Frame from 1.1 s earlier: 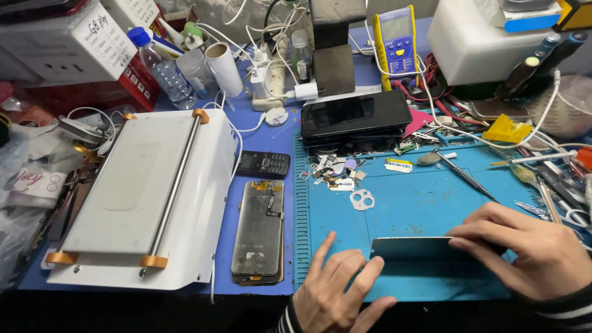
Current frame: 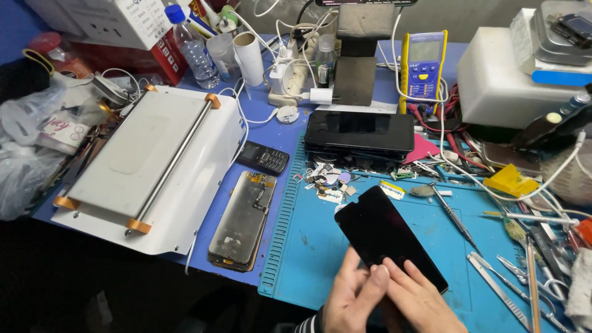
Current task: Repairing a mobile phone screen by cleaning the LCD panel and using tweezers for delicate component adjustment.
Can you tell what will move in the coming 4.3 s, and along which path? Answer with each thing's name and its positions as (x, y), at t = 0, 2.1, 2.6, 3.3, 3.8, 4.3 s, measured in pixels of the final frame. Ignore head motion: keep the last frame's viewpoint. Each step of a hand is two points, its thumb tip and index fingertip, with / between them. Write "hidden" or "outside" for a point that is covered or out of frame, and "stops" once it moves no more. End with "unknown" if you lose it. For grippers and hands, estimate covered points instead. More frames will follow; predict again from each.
black phone screen panel: (388, 239) (90, 130) (94, 136) (96, 146) stops
left hand: (382, 276)/(381, 229) (97, 152)/(65, 130) (104, 155)/(63, 128) (29, 191)/outside (258, 266)/(256, 258) (288, 288)/(296, 279)

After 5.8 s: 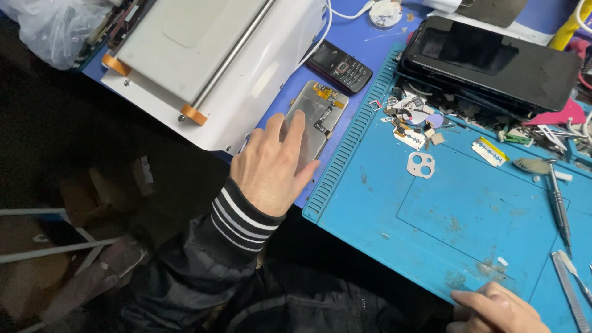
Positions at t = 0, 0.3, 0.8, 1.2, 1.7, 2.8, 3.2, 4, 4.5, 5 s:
silver-backed LCD panel with flex cable: (308, 126) (305, 127) (305, 118) (296, 109) (409, 178) (455, 253) (450, 249) (444, 249) (437, 251) (434, 251)
left hand: (311, 161)/(296, 115) (304, 164)/(295, 120) (291, 156)/(292, 123) (262, 126)/(269, 93) (371, 156)/(396, 147) (435, 243)/(436, 241) (430, 265)/(421, 242) (461, 291)/(471, 260) (466, 318)/(494, 279) (474, 286)/(500, 280)
right hand: (457, 315)/(455, 295) (455, 310)/(453, 293) (459, 308)/(451, 299) (454, 316)/(447, 296) (511, 268)/(522, 244) (544, 287)/(557, 280) (590, 294)/outside (555, 286)/(560, 278) stops

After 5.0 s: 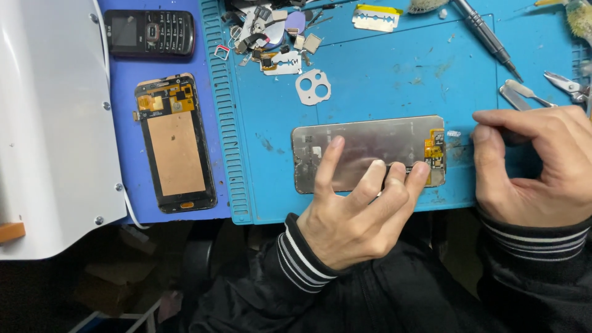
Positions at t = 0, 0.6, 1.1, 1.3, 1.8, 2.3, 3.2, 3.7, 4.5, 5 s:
silver-backed LCD panel with flex cable: (368, 154) (370, 152) (389, 152) (392, 156) (392, 157) (391, 157) (389, 157) (387, 151) (382, 153) (385, 159)
black tweezers: hidden hidden hidden hidden hidden hidden hidden hidden (572, 146) outside
long silver metal tool handle: outside outside outside outside outside outside outside (585, 113) (585, 113) (579, 112)
left hand: (409, 179)/(426, 162) (417, 182)/(423, 164) (431, 195)/(455, 173) (442, 211)/(465, 183) (443, 220)/(461, 211) (438, 220)/(458, 211) (438, 203)/(454, 210) (438, 200)/(442, 203) (431, 212)/(443, 211) (438, 221)/(446, 219)
right hand: (488, 125)/(489, 116) (491, 125)/(494, 114) outside outside outside outside outside unknown

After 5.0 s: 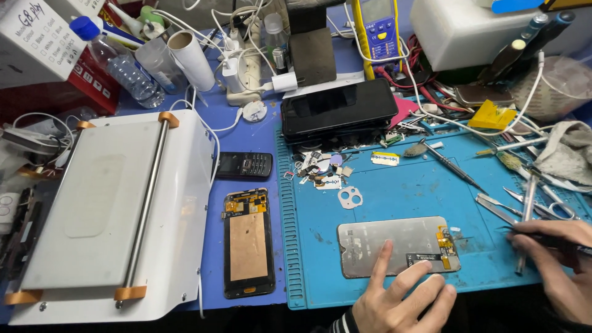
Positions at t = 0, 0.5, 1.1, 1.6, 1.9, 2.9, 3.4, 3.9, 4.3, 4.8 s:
black tweezers: (550, 241) (549, 238) (521, 252) (517, 278) (513, 280) (519, 289) (521, 293) (518, 293) (509, 274) (509, 279)
long silver metal tool handle: (525, 222) (568, 211) (568, 211) hidden hidden hidden hidden hidden hidden hidden
left hand: (448, 295)/(453, 290) (449, 294)/(453, 286) (447, 282)/(455, 264) (444, 272)/(448, 256) stops
right hand: (526, 243)/(516, 237) (536, 237)/(546, 226) (490, 249)/(511, 235) (483, 271)/(496, 263) (480, 270)/(497, 264) (482, 273)/(493, 270) (480, 276)/(488, 272) (482, 277)/(491, 276) (484, 273)/(498, 261) (478, 269)/(501, 263)

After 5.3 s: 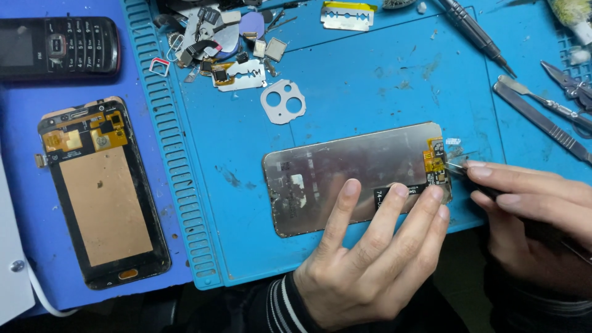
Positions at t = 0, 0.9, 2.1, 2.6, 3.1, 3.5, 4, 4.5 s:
black tweezers: (525, 214) (525, 223) (520, 241) (531, 145) (524, 148) (525, 150) (536, 124) (528, 134)
right hand: (477, 192)/(518, 199) (477, 195)/(524, 206) (466, 214)/(493, 209) (519, 155)/(547, 120) (500, 150)/(526, 130) (504, 150)/(502, 139) (516, 136)/(522, 100) (491, 146)/(508, 118)

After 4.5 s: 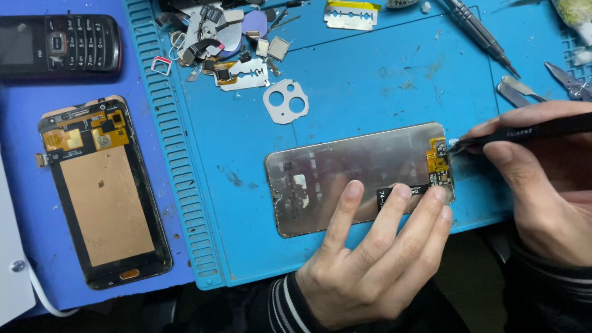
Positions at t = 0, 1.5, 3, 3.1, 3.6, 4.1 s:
black tweezers: (529, 132) (538, 107) (538, 109) (539, 104) (548, 107) (542, 136)
left hand: (438, 221)/(447, 208) (439, 225)/(451, 212) (433, 237)/(451, 212) (434, 238)/(451, 212) (433, 239)/(452, 211) (430, 235)/(447, 209)
right hand: (492, 145)/(509, 117) (488, 138)/(499, 92) (493, 138)/(504, 107) (492, 138)/(503, 107) (510, 146)/(520, 115) (529, 144)/(541, 112)

